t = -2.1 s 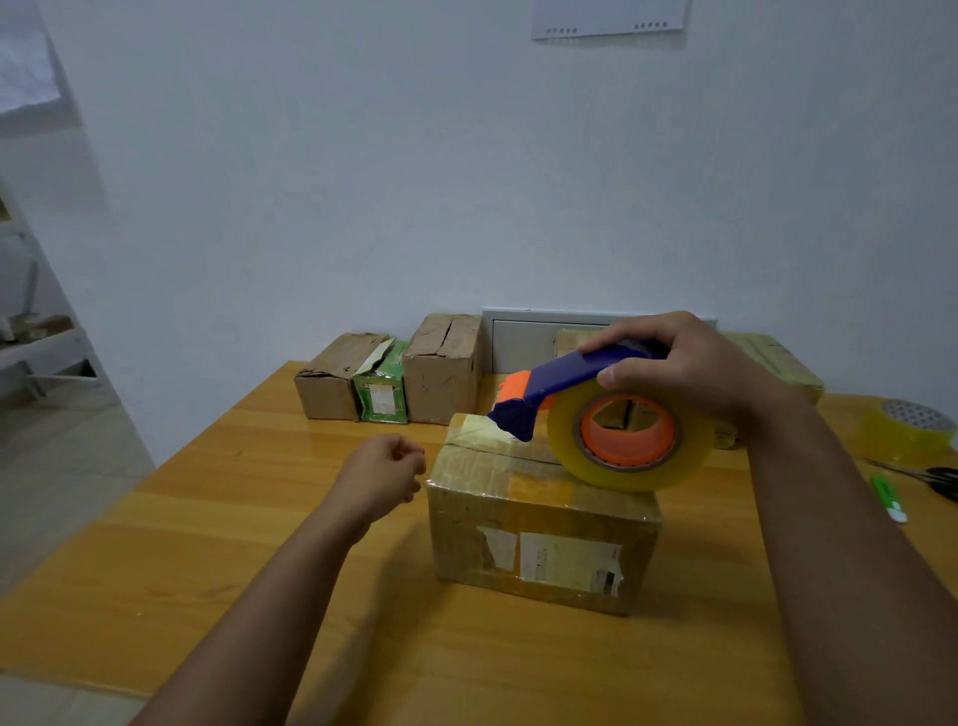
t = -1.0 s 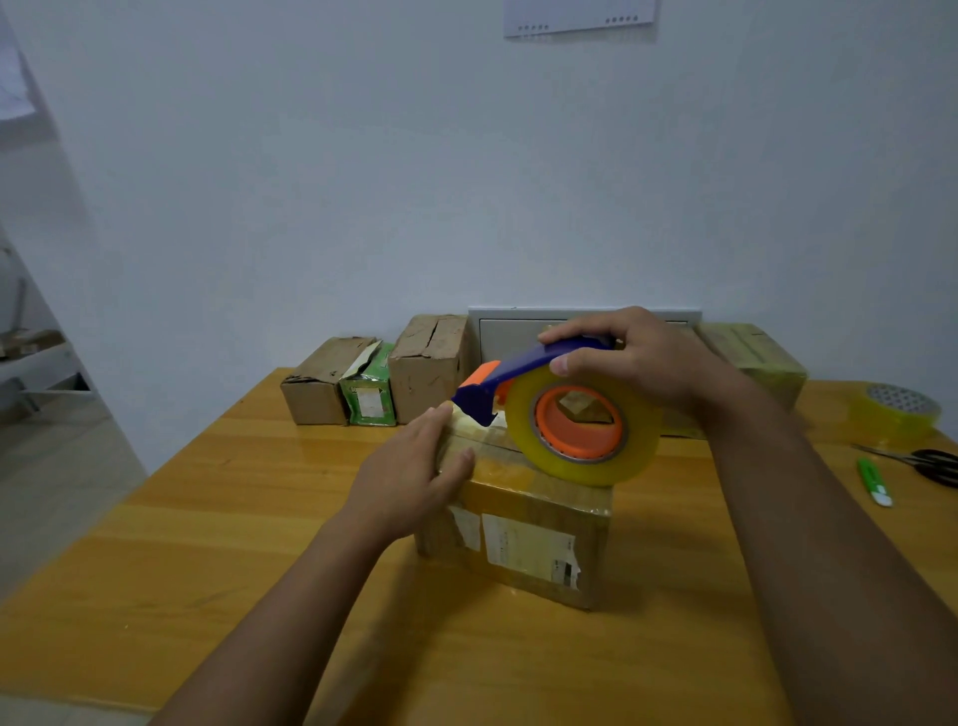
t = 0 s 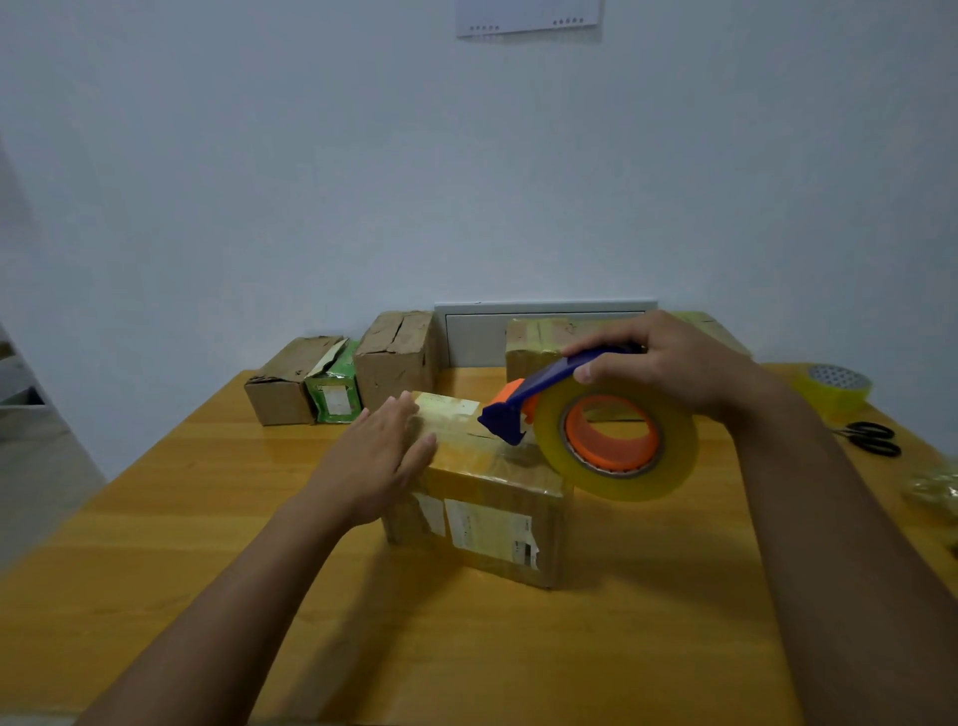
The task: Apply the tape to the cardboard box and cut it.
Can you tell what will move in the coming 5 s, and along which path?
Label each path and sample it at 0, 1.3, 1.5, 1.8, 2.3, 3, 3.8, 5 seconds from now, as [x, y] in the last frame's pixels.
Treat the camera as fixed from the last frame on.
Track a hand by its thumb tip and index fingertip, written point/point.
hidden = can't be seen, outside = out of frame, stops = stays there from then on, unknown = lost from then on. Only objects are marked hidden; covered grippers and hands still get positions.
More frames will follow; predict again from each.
blue and orange tape dispenser: [597, 415] [614, 420] [665, 449] [668, 466] [617, 480] [679, 545] [631, 525] [631, 521]
taped cardboard box with white labels: [476, 488] [474, 478] [485, 480] [490, 479] [462, 468] [475, 473] [460, 473] [459, 478]
left hand: [436, 438]/[421, 399] [541, 496]/[503, 413] [540, 495]/[502, 410] [542, 496]/[522, 420] [535, 488]/[522, 415] [533, 480]/[535, 428] [533, 459]/[527, 437] [533, 463]/[529, 433]
right hand: [575, 370]/[556, 354] [591, 378]/[576, 361] [664, 411]/[631, 383] [675, 439]/[640, 404] [629, 464]/[612, 418] [704, 548]/[677, 484] [612, 483]/[602, 451] [606, 482]/[595, 446]

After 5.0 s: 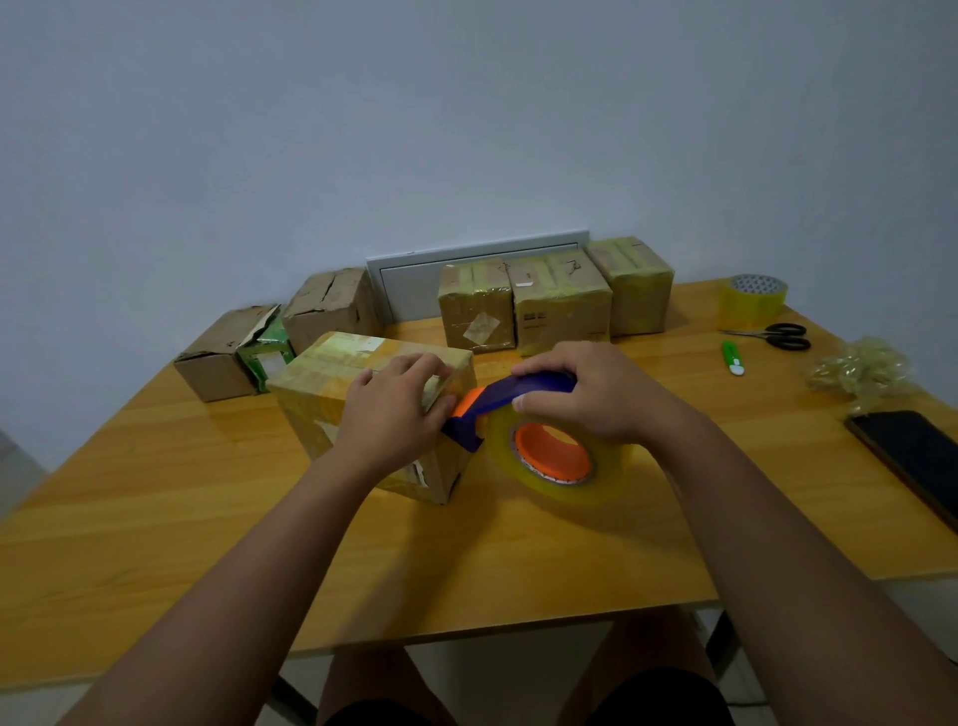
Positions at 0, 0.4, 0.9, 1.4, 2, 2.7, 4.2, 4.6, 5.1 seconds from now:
blue and orange tape dispenser: [542, 431] [539, 446] [539, 430] [533, 430] [531, 431] [552, 401] [490, 385] [485, 386] [521, 362]
taped cardboard box with white labels: [374, 413] [373, 414] [372, 408] [380, 404] [383, 394] [413, 383] [380, 376] stops
left hand: [455, 393]/[450, 367] [462, 402]/[450, 364] [424, 420]/[413, 363] [415, 413]/[400, 349] [394, 426]/[395, 353] [437, 367]/[420, 332] [391, 365]/[394, 385] [397, 364]/[418, 378] [336, 337]/[341, 361]
right hand: [514, 398]/[506, 367] [517, 438]/[513, 392] [537, 411]/[548, 372] [532, 412]/[548, 373] [535, 413]/[550, 372] [597, 379]/[573, 335] [533, 353]/[503, 318] [527, 356]/[498, 322] [545, 341]/[522, 301]

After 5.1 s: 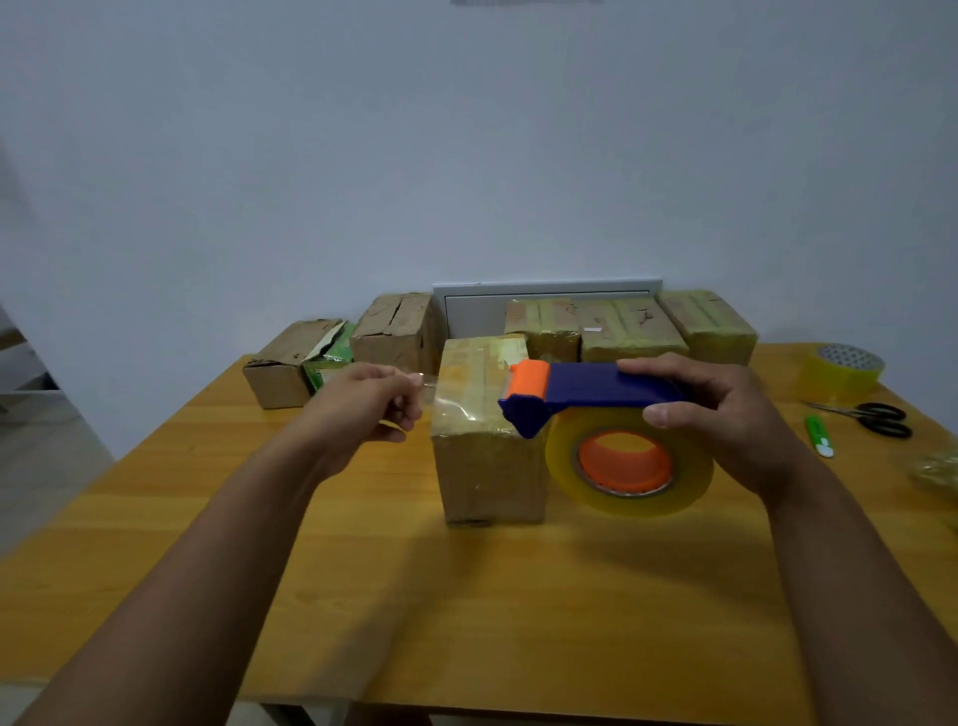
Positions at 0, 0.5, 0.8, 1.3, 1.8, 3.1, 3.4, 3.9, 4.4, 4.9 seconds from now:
blue and orange tape dispenser: [614, 430] [573, 428] [593, 423] [589, 433] [580, 436] [532, 456] [532, 462] [605, 493] [598, 497] [585, 489]
taped cardboard box with white labels: [488, 430] [488, 430] [488, 430] [488, 430] [488, 430] [452, 426] [451, 426] [467, 436] stops
left hand: [418, 375]/[420, 401] [400, 372]/[412, 396] [413, 384]/[411, 415] [408, 395]/[405, 431] [411, 414]/[398, 433] [425, 446]/[418, 394] [463, 461]/[457, 415] [457, 470]/[459, 424] [471, 461]/[483, 414] [457, 458]/[487, 405]
right hand: [644, 411]/[621, 365] [604, 406]/[582, 370] [620, 399]/[594, 357] [600, 410]/[581, 369] [585, 413]/[565, 375] [555, 442]/[543, 397] [554, 451]/[547, 404] [622, 488]/[605, 428] [599, 488]/[585, 438] [566, 440]/[555, 416]

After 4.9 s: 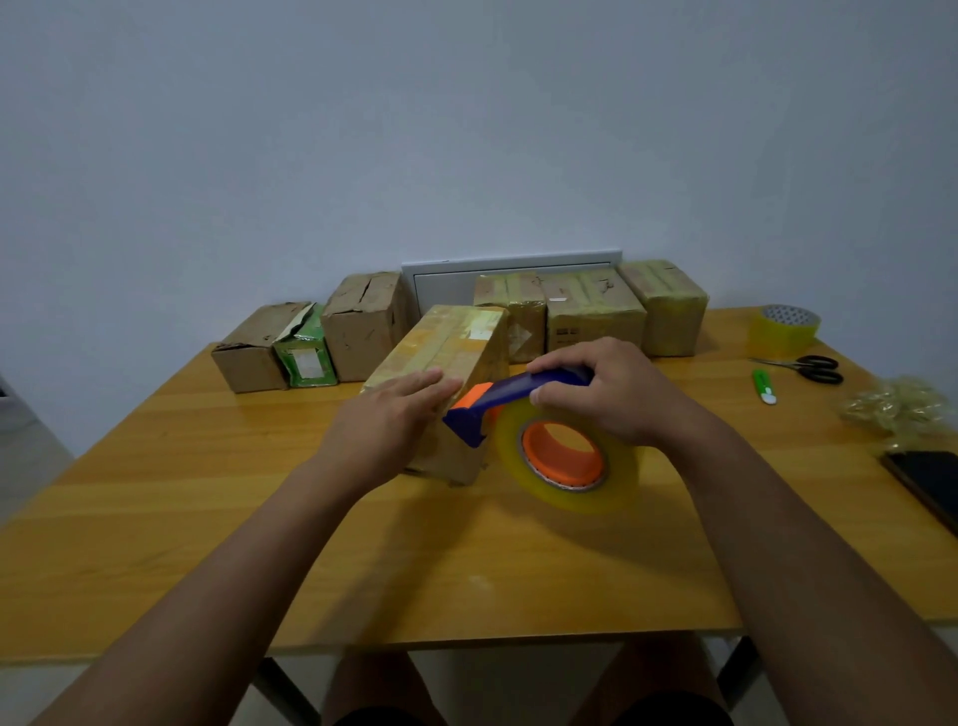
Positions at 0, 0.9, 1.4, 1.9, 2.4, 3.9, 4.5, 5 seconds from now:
blue and orange tape dispenser: [551, 433] [566, 477] [550, 423] stops
taped cardboard box with white labels: [437, 389] [439, 391] [421, 388] [424, 381] [425, 373] [427, 381] stops
left hand: [432, 417]/[459, 367] [423, 415]/[461, 364] [453, 422]/[457, 373] [483, 381]/[459, 376] [493, 381]/[467, 370] [448, 387]/[451, 363] [452, 394]/[444, 379] [423, 396]/[441, 369]
right hand: [532, 388]/[521, 369] [537, 448]/[533, 418] [554, 402]/[574, 372] [554, 414]/[577, 378] stops

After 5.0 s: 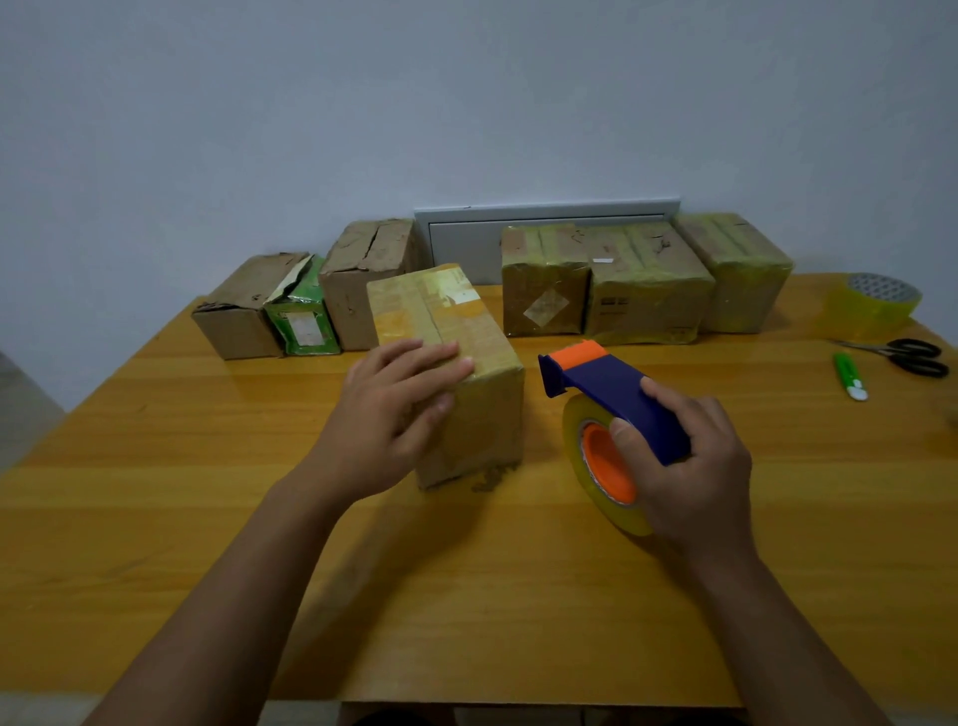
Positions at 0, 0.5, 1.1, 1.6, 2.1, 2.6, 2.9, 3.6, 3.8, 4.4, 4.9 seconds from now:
blue and orange tape dispenser: [603, 431] [603, 431] [601, 433] [600, 432] [603, 430] [603, 430] [601, 431] [575, 381] [574, 376] [573, 368] [567, 367]
taped cardboard box with white labels: [449, 374] [448, 373] [449, 374] [458, 373] [467, 366] [461, 352] [461, 348] [453, 324] [452, 308] [462, 274] [461, 274]
left hand: [447, 394]/[469, 356] [421, 401]/[431, 353] [429, 407]/[426, 350] [437, 401]/[432, 353] [474, 396]/[468, 343] [470, 362]/[473, 339] [475, 355]/[474, 334] [461, 373]/[453, 317] [457, 371]/[451, 302] [471, 323]/[460, 252] [412, 301]/[391, 261]
right hand: [616, 424]/[644, 378] [622, 423]/[643, 378] [620, 424]/[640, 374] [617, 423]/[644, 375] [615, 421]/[644, 376] [615, 421]/[642, 375] [613, 421]/[643, 375] [577, 368]/[609, 331] [573, 364]/[609, 331] [572, 355]/[603, 325] [571, 352]/[602, 320]

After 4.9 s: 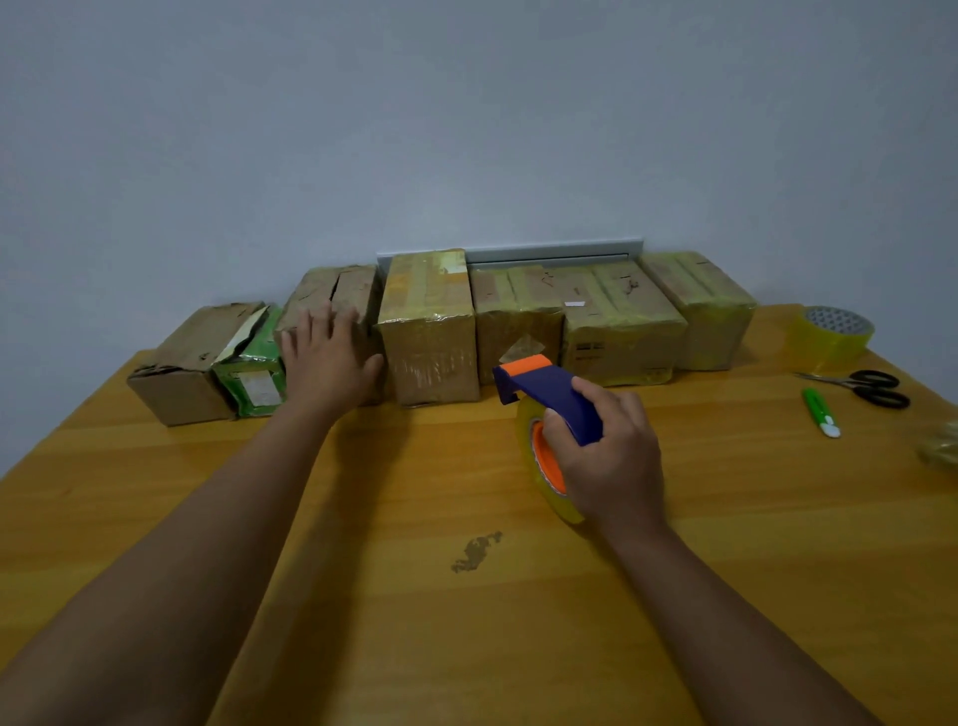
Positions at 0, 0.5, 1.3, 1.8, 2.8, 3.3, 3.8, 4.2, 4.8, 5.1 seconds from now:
blue and orange tape dispenser: [548, 428] [546, 426] [563, 422] [558, 437] [563, 438] [559, 443] [561, 441] [571, 450] [586, 461] [585, 465]
taped cardboard box with white labels: [430, 325] [430, 325] [432, 374] [455, 463] [340, 482] [359, 481] [375, 476] [434, 475] [477, 473] [476, 474]
plain brown cardboard box with loose flaps: [328, 331] [328, 340] [322, 360] stops
left hand: [377, 355]/[353, 313] [370, 343]/[360, 324] [429, 379]/[438, 353] [446, 379]/[428, 346] [457, 464]/[456, 438] [428, 467]/[449, 432] [424, 478]/[465, 447] [448, 508]/[489, 467] [422, 490]/[462, 468] [425, 499]/[454, 471]
right hand: [551, 413]/[580, 375] [550, 410]/[579, 374] [568, 408]/[600, 379] [562, 429]/[597, 391] [568, 433]/[603, 393] [562, 437]/[598, 393] [568, 432]/[603, 392] [581, 431]/[613, 394] [599, 450]/[630, 409] [596, 452]/[628, 410]

